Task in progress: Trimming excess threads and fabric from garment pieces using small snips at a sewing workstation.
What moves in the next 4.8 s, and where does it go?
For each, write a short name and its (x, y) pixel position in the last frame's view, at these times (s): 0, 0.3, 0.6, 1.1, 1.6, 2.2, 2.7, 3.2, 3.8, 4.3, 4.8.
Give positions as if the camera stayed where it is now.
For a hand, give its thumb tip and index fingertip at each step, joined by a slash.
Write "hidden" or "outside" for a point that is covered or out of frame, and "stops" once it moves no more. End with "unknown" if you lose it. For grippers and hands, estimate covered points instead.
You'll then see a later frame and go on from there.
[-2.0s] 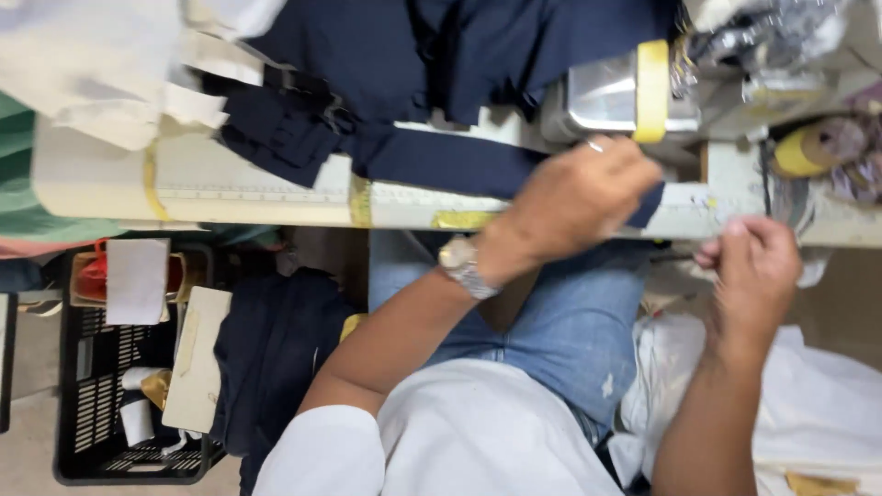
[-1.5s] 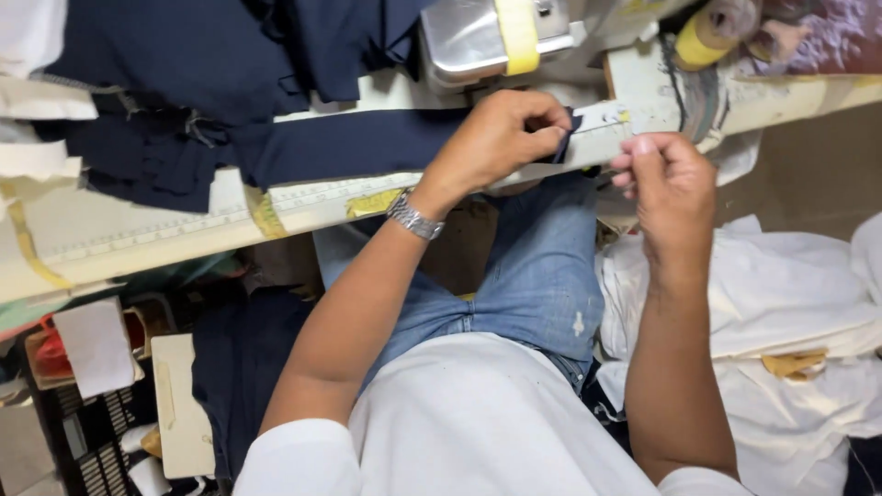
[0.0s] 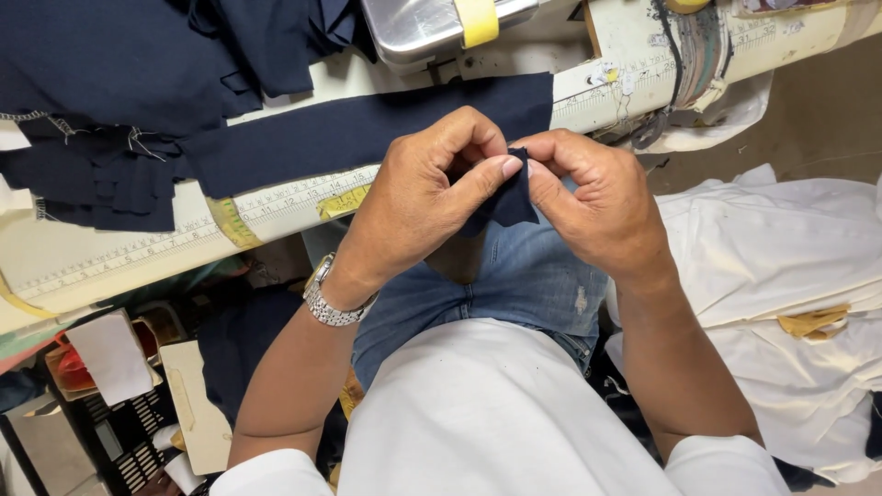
navy fabric strip: (507, 200) (499, 195) (502, 50) outside outside hidden hidden hidden hidden hidden hidden
navy fabric strip: (361, 131) (361, 131) (361, 131) (361, 131) (371, 130) (363, 130) (333, 149) (501, 190) (492, 156) (478, 8) outside
left hand: (515, 161)/(497, 172) (502, 158)/(491, 138) (492, 13)/(500, 7) outside (539, 108)/(533, 103) (527, 109)/(531, 99) (78, 176)/(46, 169) (510, 150)/(501, 159) (484, 118)/(478, 81) outside (452, 19)/(450, 13)
right hand: (524, 165)/(508, 159) (519, 161)/(501, 160) (535, 14)/(542, 1) outside (604, 70)/(611, 65) (538, 93)/(534, 112) (574, 93)/(579, 99) (521, 150)/(515, 157) (523, 111)/(506, 116) outside (603, 52)/(615, 37)

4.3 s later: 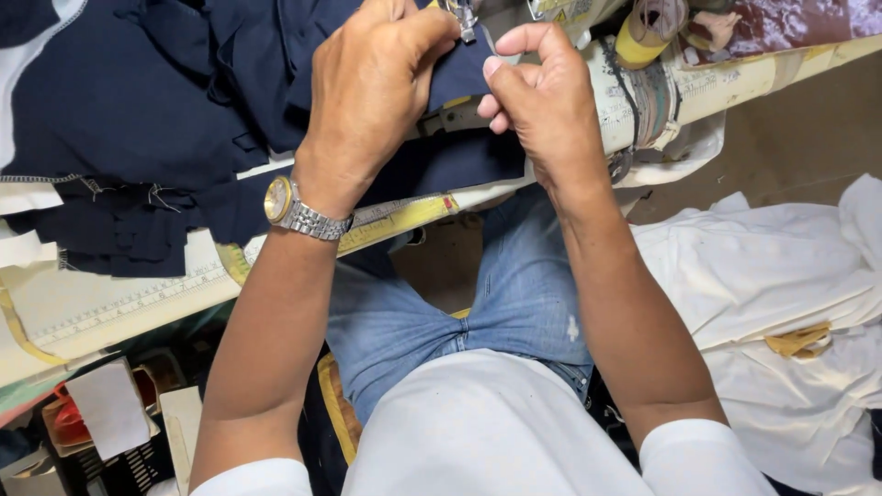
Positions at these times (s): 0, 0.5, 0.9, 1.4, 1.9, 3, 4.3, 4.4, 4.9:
navy fabric strip: (455, 76) (391, 39) (358, 62) hidden hidden hidden hidden hidden hidden
navy fabric strip: (427, 165) (427, 165) (375, 176) (470, 153) (448, 194) (473, 236) (468, 164) (462, 160) (450, 79)
left hand: (443, 40)/(450, 40) (433, 85)/(430, 82) (505, 160)/(502, 162) (440, 179)/(419, 128) (401, 217)/(429, 200) (487, 217)/(480, 193) (437, 134)/(439, 84) (436, 117)/(436, 73) (427, 36)/(446, 34)
right hand: (489, 62)/(498, 50) (564, 106)/(573, 94) (583, 144)/(583, 142) (493, 129)/(510, 151) (503, 173)/(501, 185) (497, 228)/(489, 225) (501, 141)/(498, 113) (500, 124)/(501, 101) (488, 66)/(499, 56)

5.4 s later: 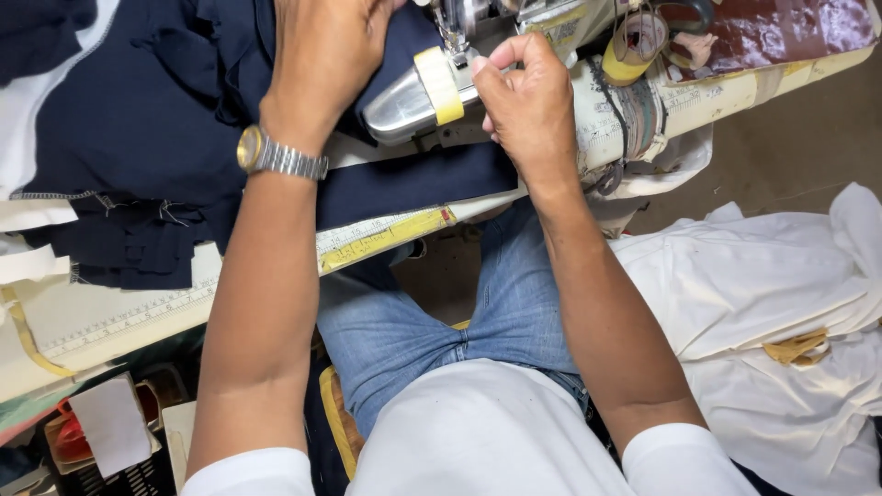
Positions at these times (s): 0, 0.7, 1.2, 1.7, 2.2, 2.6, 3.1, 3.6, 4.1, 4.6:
navy fabric strip: (407, 93) (352, 84) hidden hidden hidden hidden hidden hidden hidden hidden
navy fabric strip: (400, 182) (366, 194) (360, 191) (419, 187) (294, 213) (442, 235) (451, 244) (461, 168) (448, 90) (389, 49)
right hand: (478, 62)/(491, 71) (563, 154)/(564, 153) (529, 149)/(521, 164) (439, 154)/(464, 180) (506, 144)/(525, 175) (476, 205)/(459, 199) (471, 214)/(457, 208) (490, 133)/(483, 134) (482, 76)/(494, 72) (574, 125)/(580, 122)

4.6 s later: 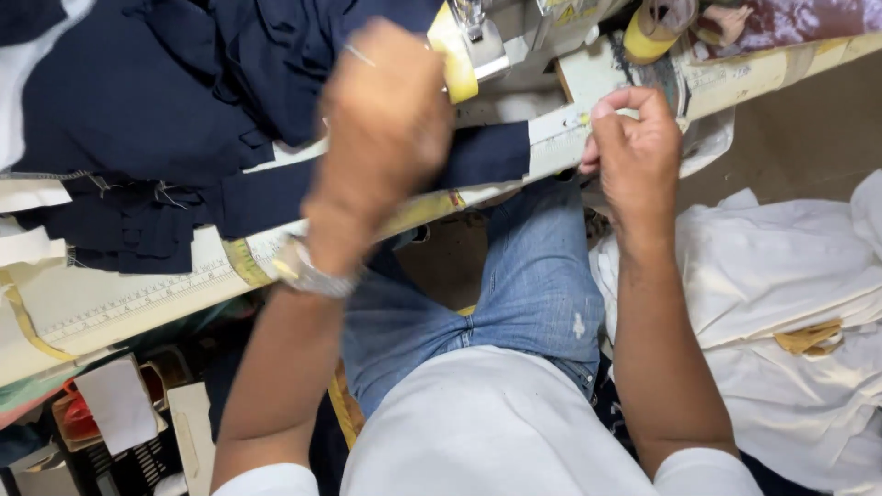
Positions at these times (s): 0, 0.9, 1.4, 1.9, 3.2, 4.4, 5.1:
navy fabric strip: (462, 157) (390, 168) (474, 226) (470, 224) (425, 15) (354, 81) hidden
navy fabric strip: hidden hidden (317, 189) (317, 189) (317, 189) (367, 179) (453, 237)
left hand: (428, 77)/(437, 80) (192, 217)/(207, 179) (455, 199)/(471, 192) (478, 192)/(464, 201) outside (459, 177)/(456, 134) (456, 197)/(461, 193)
right hand: (588, 104)/(595, 101) (578, 102)/(589, 128) (486, 187)/(474, 187) (493, 191)/(483, 190) (499, 44)/(511, 48) (505, 127)/(529, 161) (475, 179)/(467, 183)

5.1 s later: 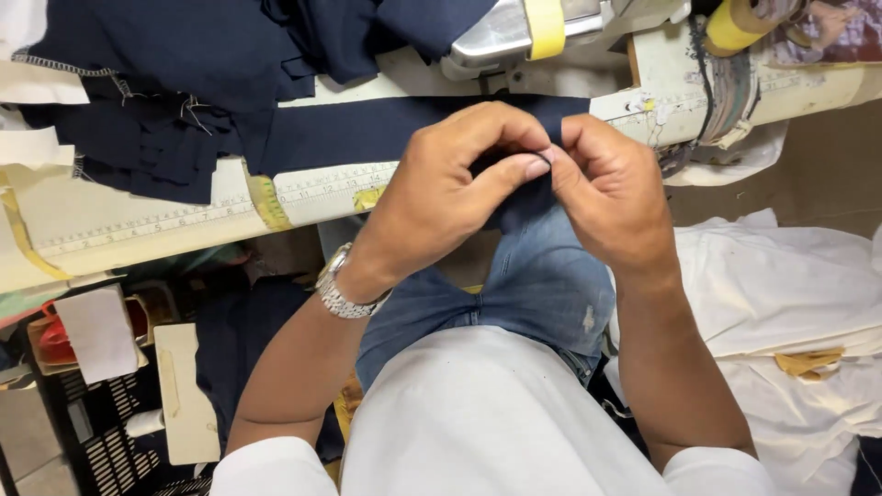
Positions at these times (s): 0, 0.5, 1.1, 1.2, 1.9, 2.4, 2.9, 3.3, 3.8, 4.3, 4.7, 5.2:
navy fabric strip: (524, 200) (536, 202) (536, 157) (550, 103) outside outside outside hidden hidden hidden hidden hidden
navy fabric strip: (372, 131) (372, 131) (372, 131) (372, 131) (372, 131) (419, 128) (409, 129) (489, 99) (511, 158) (532, 199) (526, 199) (553, 35)
left hand: (535, 157)/(541, 154) (557, 153)/(545, 160) (544, 97)/(544, 71) (566, 43)/(573, 46) outside (564, 128)/(565, 122) (552, 132)/(556, 137) (337, 144)/(359, 77) (431, 172)/(477, 146) (550, 161)/(526, 169) (524, 157)/(521, 125) outside
right hand: (544, 144)/(532, 148) (557, 171)/(536, 162) (576, 107)/(560, 112) (586, 55)/(582, 52) outside/(601, 8) (660, 105)/(666, 104) (634, 116)/(616, 126) (636, 62)/(655, 106) (534, 142)/(531, 147) (550, 167)/(539, 163) (564, 155)/(538, 164) (596, 18)/(603, 10)

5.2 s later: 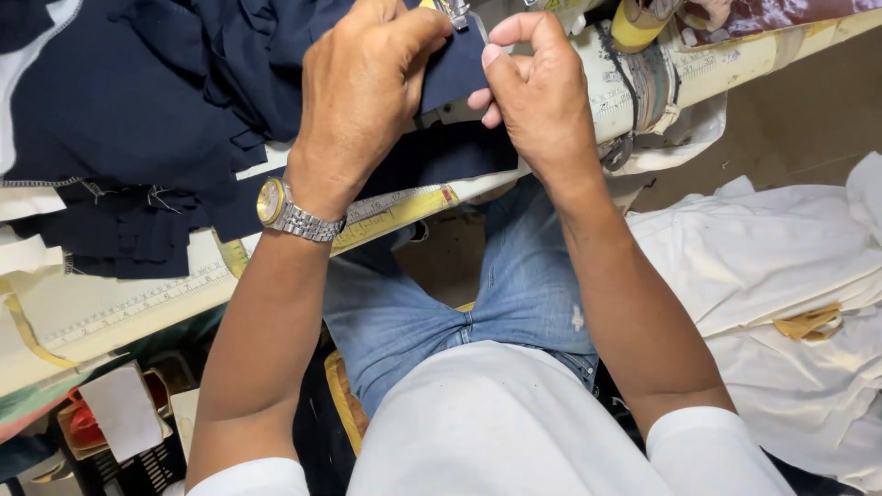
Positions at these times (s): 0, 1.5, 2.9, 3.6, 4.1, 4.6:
navy fabric strip: (452, 72) (323, 82) hidden hidden hidden hidden
navy fabric strip: (427, 156) (346, 176) (473, 218) (468, 204) (453, 61) hidden
left hand: (432, 41)/(441, 42) (488, 145)/(494, 158) (470, 191)/(468, 193) (459, 178)/(454, 141) (432, 33)/(439, 34) unknown
right hand: (487, 49)/(492, 41) (550, 123)/(544, 127) (496, 188)/(490, 191) (492, 162)/(482, 168) (487, 54)/(497, 44) (539, 86)/(548, 80)

